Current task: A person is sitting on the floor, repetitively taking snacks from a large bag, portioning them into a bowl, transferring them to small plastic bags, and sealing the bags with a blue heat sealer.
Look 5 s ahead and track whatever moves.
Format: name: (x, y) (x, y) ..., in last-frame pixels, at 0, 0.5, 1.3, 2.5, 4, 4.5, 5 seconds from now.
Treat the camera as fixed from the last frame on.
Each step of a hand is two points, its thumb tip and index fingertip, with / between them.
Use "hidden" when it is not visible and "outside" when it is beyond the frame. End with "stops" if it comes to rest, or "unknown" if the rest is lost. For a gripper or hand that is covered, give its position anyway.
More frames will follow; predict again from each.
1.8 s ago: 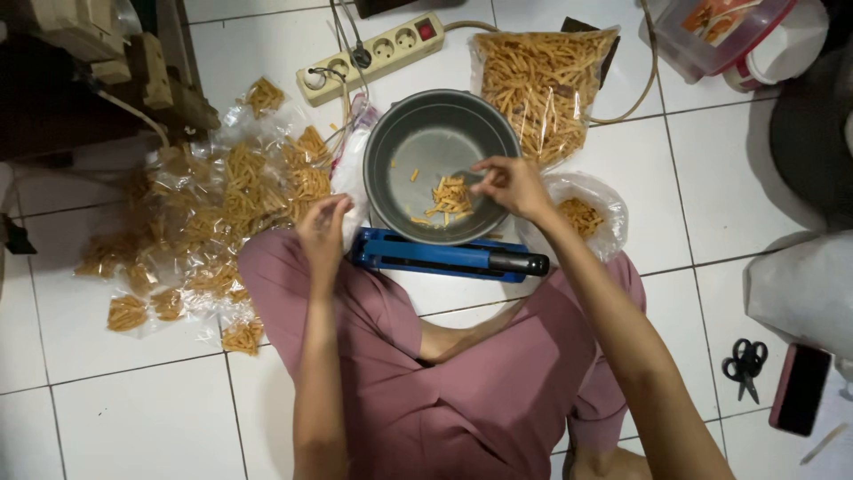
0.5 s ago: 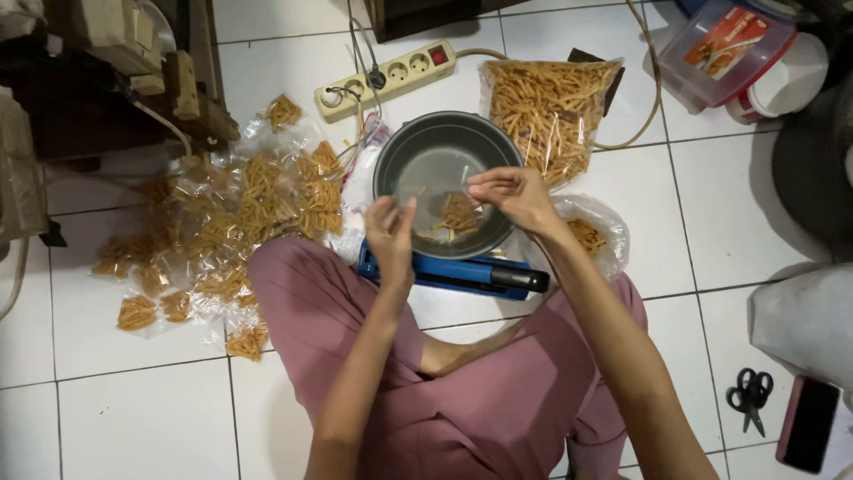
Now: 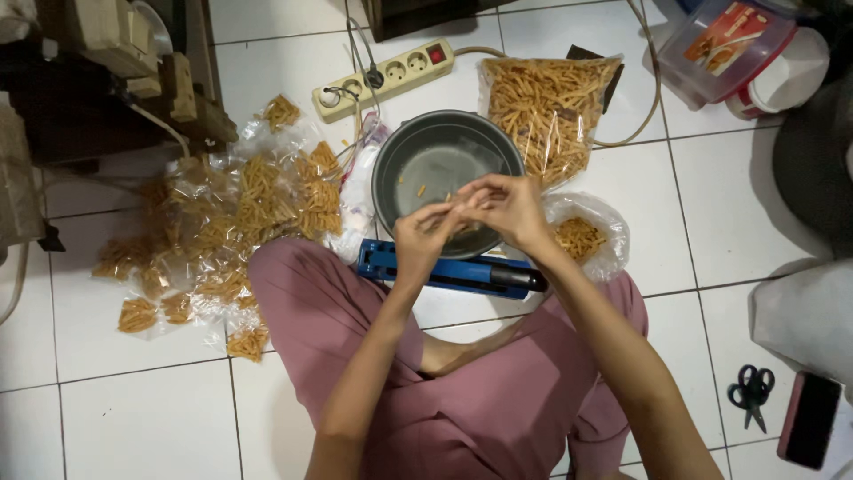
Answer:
small clear plastic bag: (454, 213) (451, 216) (458, 214) (404, 213) (442, 211) stops
pinch of orange snack sticks: hidden hidden hidden (460, 212) (449, 187) stops
left hand: (465, 212)/(458, 202) (452, 221)/(440, 222) (480, 262)/(460, 186) (419, 218)/(410, 203) (466, 223)/(446, 201) (466, 218)/(453, 203) (463, 217)/(451, 194)
right hand: (455, 218)/(460, 187) (455, 213)/(456, 194) (466, 212)/(470, 172) (461, 215)/(459, 207) (453, 192)/(452, 171) (458, 183)/(447, 170) (461, 188)/(454, 176)

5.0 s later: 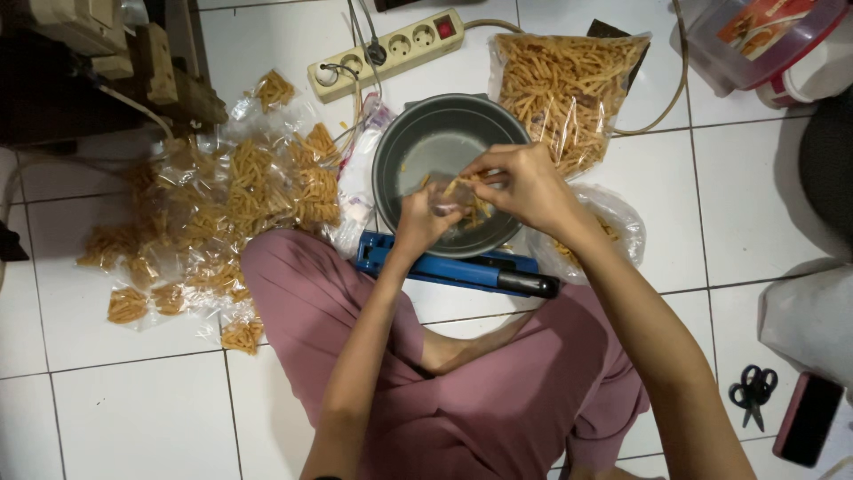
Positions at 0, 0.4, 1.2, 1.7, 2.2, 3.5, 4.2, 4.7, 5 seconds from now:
small clear plastic bag: (446, 200) (444, 198) (432, 200) (443, 201) (444, 205) (421, 199) (438, 204) (441, 201) (444, 201)
pinch of orange snack sticks: (454, 184) (443, 204) hidden hidden hidden hidden hidden hidden hidden
pinch of orange snack sticks: hidden hidden (469, 206) hidden hidden (459, 197) (454, 181) (461, 175) (440, 206)
left hand: (471, 213)/(458, 188) (471, 211)/(459, 203) (452, 211)/(443, 192) (458, 207)/(456, 191) (466, 209)/(460, 188) (439, 208)/(432, 191) (454, 217)/(450, 192) (455, 212)/(454, 186) (455, 213)/(456, 185)
right hand: (471, 188)/(464, 175) (468, 183)/(467, 163) (487, 167)/(485, 159) (463, 188)/(462, 178) (460, 202)/(454, 202) (464, 208)/(454, 191) (469, 193)/(462, 161) (466, 190)/(455, 169) (467, 180)/(465, 156)

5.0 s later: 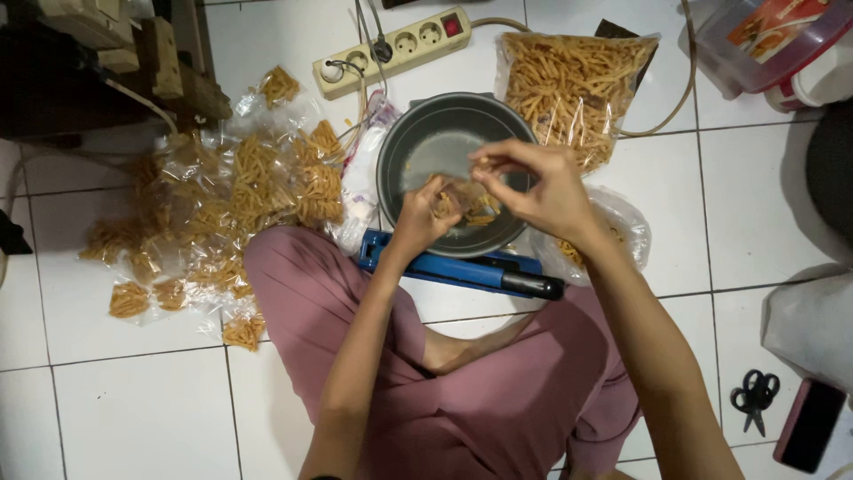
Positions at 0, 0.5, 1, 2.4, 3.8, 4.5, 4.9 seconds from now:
left hand: (460, 213)/(462, 184) (465, 221)/(462, 199) (456, 205)/(443, 191) (475, 214)/(446, 197) (420, 169)/(435, 186) (430, 191)/(444, 174) (474, 221)/(456, 207)
right hand: (474, 180)/(472, 155) (467, 210)/(467, 200) (485, 178)/(490, 173) (469, 181)/(471, 159) (463, 193)/(456, 189) (474, 196)/(456, 161) (482, 196)/(476, 174)

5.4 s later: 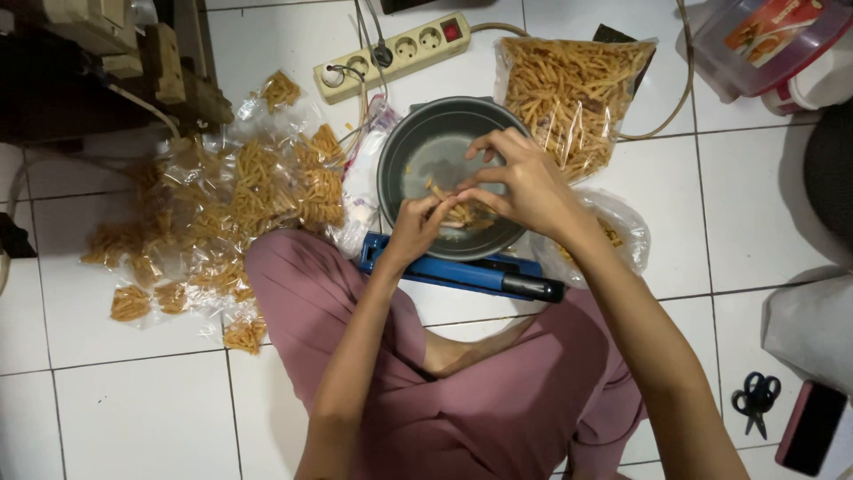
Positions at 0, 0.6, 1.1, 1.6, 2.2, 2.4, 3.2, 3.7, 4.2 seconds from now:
small clear plastic bag: (453, 207) (452, 207) (455, 208) (455, 209) (447, 202) (451, 202) (451, 200) (445, 204) (412, 200)
pinch of orange snack sticks: hidden hidden hidden hidden hidden hidden hidden (477, 219) (463, 203)
left hand: (459, 197)/(449, 219) (464, 196)/(451, 224) (464, 209)/(451, 222) (460, 203)/(455, 220) (459, 213)/(456, 200) (457, 203)/(452, 188) (460, 221)/(457, 178) (468, 219)/(457, 194) (434, 214)/(429, 198)
right hand: (465, 194)/(471, 190) (453, 194)/(454, 168) (457, 198)/(466, 192) (448, 205)/(458, 198) (455, 193)/(465, 188) (464, 222)/(473, 189) (468, 188)/(463, 182) (465, 194)/(473, 187) (468, 228)/(463, 191)

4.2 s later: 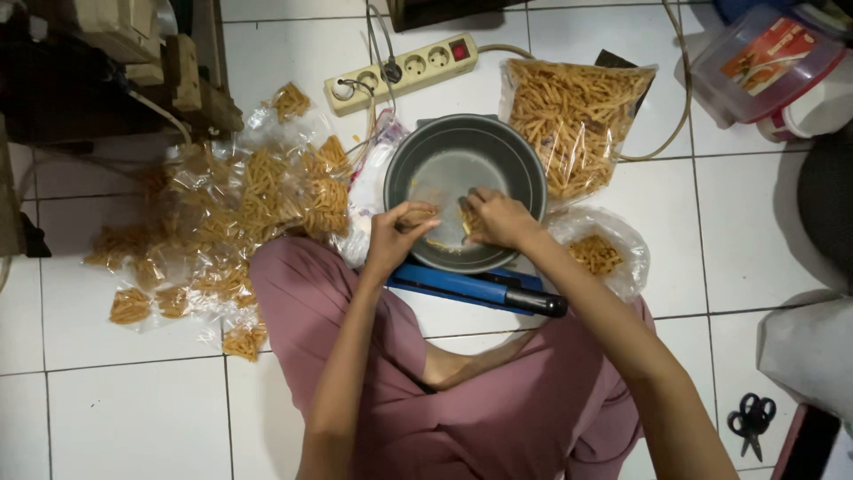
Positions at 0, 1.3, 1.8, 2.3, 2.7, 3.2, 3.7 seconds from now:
small clear plastic bag: (420, 212) (444, 217) (445, 215) (447, 216) (412, 197) (418, 199) (422, 196)
pinch of orange snack sticks: (468, 216) (476, 201) (470, 205) (450, 217) (414, 199) (420, 200) (425, 197)
left hand: (440, 226)/(436, 210) (462, 233)/(456, 214) (463, 232)/(453, 217) (467, 232)/(456, 217) (437, 212)/(424, 190) (440, 214)/(430, 193) (441, 212)/(431, 192)
right hand: (472, 241)/(468, 205) (479, 196)/(482, 195) (483, 211)/(480, 204) (471, 218)/(465, 200) (490, 201)/(459, 195) (483, 223)/(482, 209) (453, 253)/(448, 248)

